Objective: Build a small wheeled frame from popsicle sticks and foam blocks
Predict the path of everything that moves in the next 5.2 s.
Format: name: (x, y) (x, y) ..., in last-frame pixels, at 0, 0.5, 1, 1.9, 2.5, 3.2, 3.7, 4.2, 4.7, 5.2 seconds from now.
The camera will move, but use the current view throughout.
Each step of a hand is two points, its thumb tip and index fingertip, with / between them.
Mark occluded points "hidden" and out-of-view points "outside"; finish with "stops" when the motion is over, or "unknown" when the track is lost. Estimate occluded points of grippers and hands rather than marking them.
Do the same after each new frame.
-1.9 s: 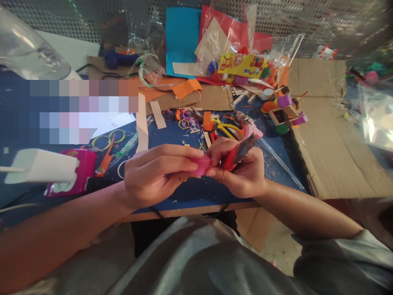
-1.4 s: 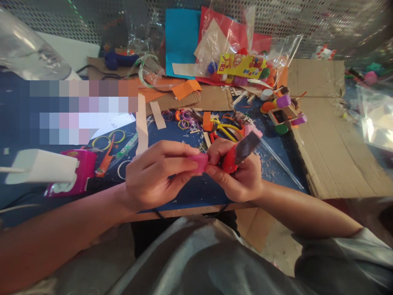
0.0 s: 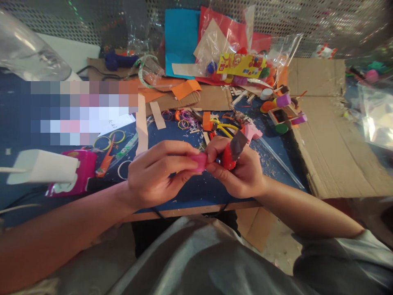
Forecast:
pink round cap-like wheel piece: (200, 163) (196, 165) (196, 164) (197, 157) (192, 159) (193, 162) (194, 161) (192, 162) stops
red utility knife: (232, 153) (232, 152) (236, 162) (231, 148) (242, 152) (243, 165) (241, 146) (256, 133) (241, 146) (238, 151)
left hand: (201, 168)/(199, 168) (203, 171)/(208, 162) (201, 167)/(210, 158) (195, 164)/(203, 165) (207, 173)/(206, 146) (203, 172)/(206, 155) (199, 161)/(209, 153) (202, 169)/(207, 152) (198, 162)/(206, 155) (197, 160)/(206, 164)
right hand: (203, 169)/(210, 170) (196, 174)/(207, 167) (197, 174)/(208, 171) (192, 172)/(200, 160) (200, 160)/(203, 161) (199, 161)/(199, 165) (197, 152)/(202, 153) (220, 135)/(219, 138) (195, 166)/(205, 156) (200, 156)/(201, 161)

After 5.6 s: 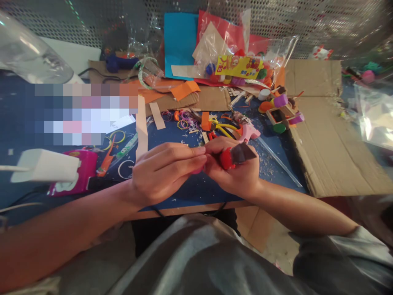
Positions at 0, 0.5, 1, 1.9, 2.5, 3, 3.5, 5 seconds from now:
pink round cap-like wheel piece: (200, 167) (199, 168) (194, 163) (198, 165) (197, 156) (197, 160) (199, 167) (197, 155)
red utility knife: (233, 157) (229, 148) (236, 150) (229, 165) (245, 151) (242, 159) (242, 165) (240, 154)
left hand: (196, 165)/(208, 166) (196, 165)/(206, 166) (198, 160)/(204, 159) (207, 179)/(208, 155) (203, 171)/(212, 141) (201, 175)/(215, 145) (207, 183)/(215, 155) (201, 170)/(202, 158)
right hand: (202, 156)/(204, 165) (201, 155)/(204, 162) (201, 159)/(204, 159) (209, 161)/(211, 164) (209, 158)/(214, 153) (201, 172)/(208, 168) (198, 183)/(212, 176) (194, 173)/(208, 166)

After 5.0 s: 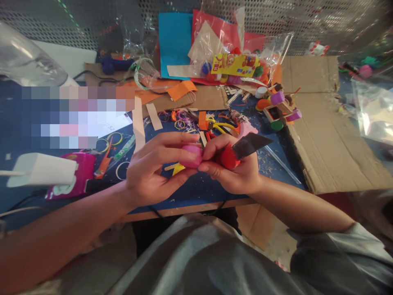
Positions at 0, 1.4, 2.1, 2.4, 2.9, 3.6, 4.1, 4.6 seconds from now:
pink round cap-like wheel piece: (192, 155) (189, 165) (197, 167) (180, 145) (180, 152) (172, 143) (174, 145) (176, 148)
red utility knife: (235, 153) (231, 158) (230, 169) (227, 181) (219, 143) (208, 166) (208, 163) (210, 162)
left hand: (197, 170)/(197, 158) (196, 171)/(192, 164) (188, 176)/(193, 181) (183, 154)/(191, 150) (185, 160)/(191, 142) (183, 151)/(180, 125) (183, 153)/(187, 128) (187, 155)/(195, 137)
right hand: (190, 174)/(203, 166) (186, 181)/(200, 169) (188, 183)/(204, 177) (190, 182)/(205, 182) (200, 152)/(199, 144) (197, 160)/(197, 156) (197, 163)/(190, 155) (199, 164)/(191, 156)

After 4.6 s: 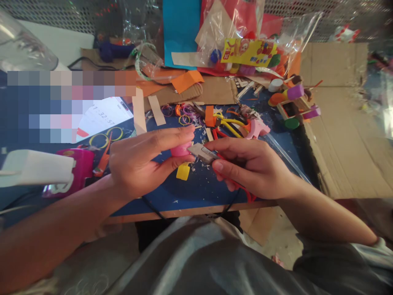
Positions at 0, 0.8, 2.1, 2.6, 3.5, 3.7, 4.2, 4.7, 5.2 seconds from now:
pink round cap-like wheel piece: (182, 149) (183, 151) (181, 153) (181, 154) (182, 162) (182, 161) (180, 147) (186, 165) (193, 176)
red utility knife: (220, 165) (220, 166) (218, 165) (219, 169) (222, 178) (223, 180) (224, 176) (246, 155) (243, 175)
left hand: (193, 156)/(205, 138) (191, 157)/(206, 135) (191, 161)/(208, 137) (193, 161)/(210, 138) (191, 165)/(202, 148) (194, 165)/(203, 146) (197, 165)/(190, 133) (188, 164)/(185, 150) (198, 172)/(193, 164)
right hand: (208, 167)/(197, 157) (207, 168)/(195, 159) (205, 170)/(195, 161) (204, 170)/(199, 164) (210, 176)/(209, 171) (211, 174)/(208, 172) (210, 166)/(205, 161) (204, 171)/(203, 159) (200, 180)/(199, 176)

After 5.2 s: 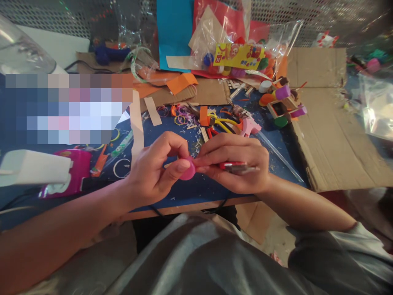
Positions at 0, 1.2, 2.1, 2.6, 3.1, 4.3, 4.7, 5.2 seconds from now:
pink round cap-like wheel piece: (188, 170) (183, 169) (185, 165) (191, 154) (190, 157) (183, 169) stops
red utility knife: (233, 167) (229, 160) (223, 169) (230, 150) (234, 158) (227, 177) (226, 170) (230, 170)
left hand: (192, 165)/(188, 159) (189, 157)/(180, 156) (185, 160)/(180, 155) (199, 180)/(191, 141) (192, 174)/(203, 146) (202, 191)/(200, 154) (196, 195)/(199, 151) (200, 195)/(201, 153)
right hand: (194, 174)/(193, 170) (189, 174)/(186, 167) (184, 191)/(179, 158) (187, 181)/(193, 145) (194, 166)/(206, 161) (189, 175)/(197, 179) (183, 183)/(198, 167) (184, 180)/(196, 172)

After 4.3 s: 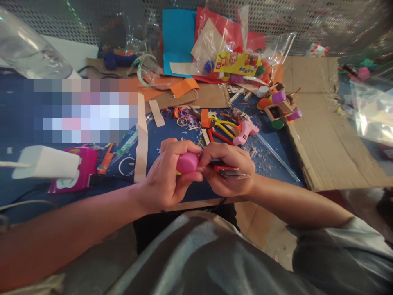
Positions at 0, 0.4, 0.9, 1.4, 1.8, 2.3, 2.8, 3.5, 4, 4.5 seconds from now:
pink round cap-like wheel piece: (187, 163) (187, 163) (188, 164) (190, 168) (188, 166) (190, 168) (188, 166) (195, 166) (193, 166) (192, 179)
red utility knife: (227, 171) (226, 164) (229, 165) (229, 168) (228, 166) (231, 169) (228, 160) (227, 149) (222, 154) (221, 156)
left hand: (205, 183)/(203, 150) (199, 186)/(202, 147) (202, 186)/(204, 149) (207, 188)/(205, 159) (204, 184)/(201, 154) (206, 182)/(204, 157) (204, 174)/(204, 154) (199, 164)/(204, 154) (200, 170)/(198, 173) (195, 166)/(195, 168)
right hand: (192, 170)/(200, 172) (187, 176)/(201, 162) (188, 173)/(199, 166) (189, 179)/(203, 174) (189, 175)/(204, 167) (189, 177)/(202, 174) (189, 177)/(207, 162) (193, 167)/(200, 161) (196, 171)/(202, 164) (191, 172)/(195, 171)

